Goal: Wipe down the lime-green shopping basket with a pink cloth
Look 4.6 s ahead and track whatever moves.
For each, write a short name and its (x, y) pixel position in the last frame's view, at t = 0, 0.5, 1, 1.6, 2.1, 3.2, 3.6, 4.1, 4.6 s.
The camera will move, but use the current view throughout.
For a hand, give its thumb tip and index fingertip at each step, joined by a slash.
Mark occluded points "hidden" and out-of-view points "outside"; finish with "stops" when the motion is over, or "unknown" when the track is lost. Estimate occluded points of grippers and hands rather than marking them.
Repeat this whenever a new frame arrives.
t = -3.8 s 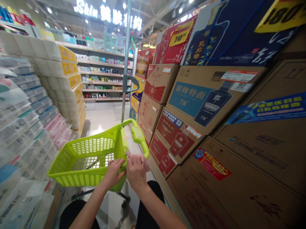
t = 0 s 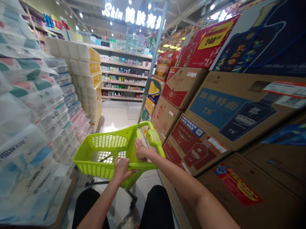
lime-green shopping basket cart: (115, 153) (112, 153) (111, 152) (114, 157) (120, 158) (121, 156) (122, 156) (121, 157) (122, 159)
pink cloth: (140, 151) (140, 160) (144, 159) (151, 156) (147, 157) (137, 160) (128, 164) (125, 166) (126, 167)
left hand: (135, 168)/(129, 166) (136, 162)/(132, 161) (134, 162)/(131, 161) (138, 166)/(136, 160) (130, 167)/(132, 169) (111, 176)/(116, 171) (100, 180)/(106, 174) (93, 182)/(97, 177) (87, 187)/(91, 181)

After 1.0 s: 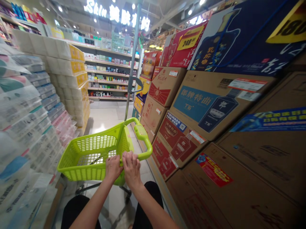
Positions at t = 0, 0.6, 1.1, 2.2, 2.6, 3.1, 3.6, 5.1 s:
lime-green shopping basket cart: (99, 155) (102, 160) (108, 159) stops
pink cloth: (133, 157) (140, 153) (136, 155) (126, 160) (117, 165) (114, 166) (116, 168) (149, 151)
left hand: (124, 162)/(121, 161) (128, 166)/(125, 159) (120, 167)/(122, 169) (100, 179)/(105, 173) (88, 185)/(94, 178) (80, 188)/(85, 182) (73, 194)/(78, 187) (109, 175)/(111, 171)
right hand: (128, 164)/(123, 154) (135, 162)/(129, 154) (132, 164)/(128, 154) (126, 167)/(120, 158) (120, 171)/(113, 162) (115, 176)/(106, 169) (115, 176)/(107, 169) (150, 162)/(146, 148)

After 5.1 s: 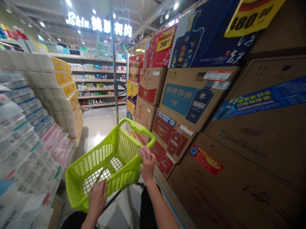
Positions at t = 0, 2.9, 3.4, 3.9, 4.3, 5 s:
pink cloth: (143, 153) (135, 160) (135, 161) (136, 162) (133, 165) (135, 158)
left hand: (106, 184)/(108, 180) (107, 181)/(106, 171) (107, 185)/(107, 176) (101, 187)/(104, 179) (104, 183)/(105, 177) (103, 187)/(103, 179)
right hand: (145, 163)/(140, 150) (131, 166)/(136, 157) unknown

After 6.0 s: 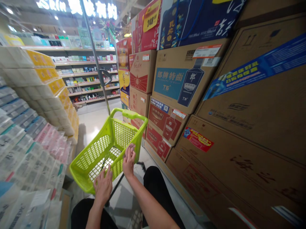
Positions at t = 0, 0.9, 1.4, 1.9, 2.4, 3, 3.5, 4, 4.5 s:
lime-green shopping basket cart: (108, 154) (107, 153) (107, 152) (107, 152) (108, 152) (109, 154) (109, 154) (110, 152) (113, 148)
pink cloth: (129, 151) (126, 157) (120, 162) (116, 174) (115, 174) (114, 179) (109, 178) (108, 176) (115, 181)
left hand: (110, 173)/(109, 166) (101, 177)/(101, 170) (102, 178)/(102, 171) (92, 182)/(92, 177) (95, 184)/(95, 178) (96, 185)/(96, 179) (83, 189)/(89, 183) (93, 189)/(96, 180) (99, 182)/(103, 175)
right hand: (127, 158)/(129, 148) (123, 165)/(124, 158) (119, 172)/(117, 162) (115, 177)/(113, 169) (115, 178)/(111, 172) (112, 182)/(112, 177) (108, 184)/(106, 178) (106, 178)/(106, 173) (115, 180)/(114, 176)

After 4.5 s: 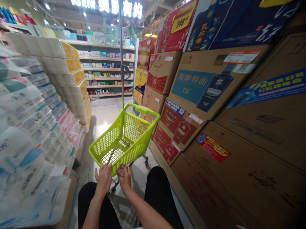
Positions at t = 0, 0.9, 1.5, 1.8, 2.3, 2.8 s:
pink cloth: (121, 170) (116, 175) (118, 168) (120, 166) (128, 168) (125, 163)
left hand: (108, 167)/(112, 162) (108, 168)/(112, 163) (110, 169)/(113, 163) (113, 169)/(115, 164) (119, 163)/(121, 161) (118, 162)/(121, 163)
right hand: (122, 170)/(121, 165) (116, 175)/(115, 170) (116, 170)/(117, 167) (118, 167)/(119, 165) (129, 167)/(129, 165) (125, 166)/(124, 163)

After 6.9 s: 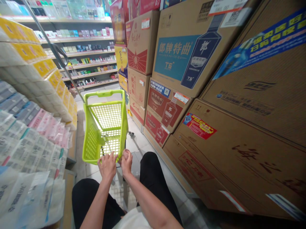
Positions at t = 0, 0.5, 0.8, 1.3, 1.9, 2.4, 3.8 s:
lime-green shopping basket cart: (105, 130) (103, 131) (100, 133) (98, 134) (98, 135) (100, 134) (94, 130)
pink cloth: (125, 155) (124, 153) (120, 160) (118, 143) (118, 152) (120, 157) (126, 138)
left hand: (117, 156)/(114, 152) (115, 156)/(114, 152) (115, 156)/(114, 153) (110, 161)/(110, 160) (112, 160)/(111, 160) (114, 158)/(113, 155) (109, 153)/(112, 151)
right hand: (124, 156)/(125, 151) (123, 156)/(119, 153) (121, 160)/(118, 157) (115, 149)/(112, 148) (118, 155)/(114, 151) (119, 158)/(118, 152) (125, 142)/(123, 138)

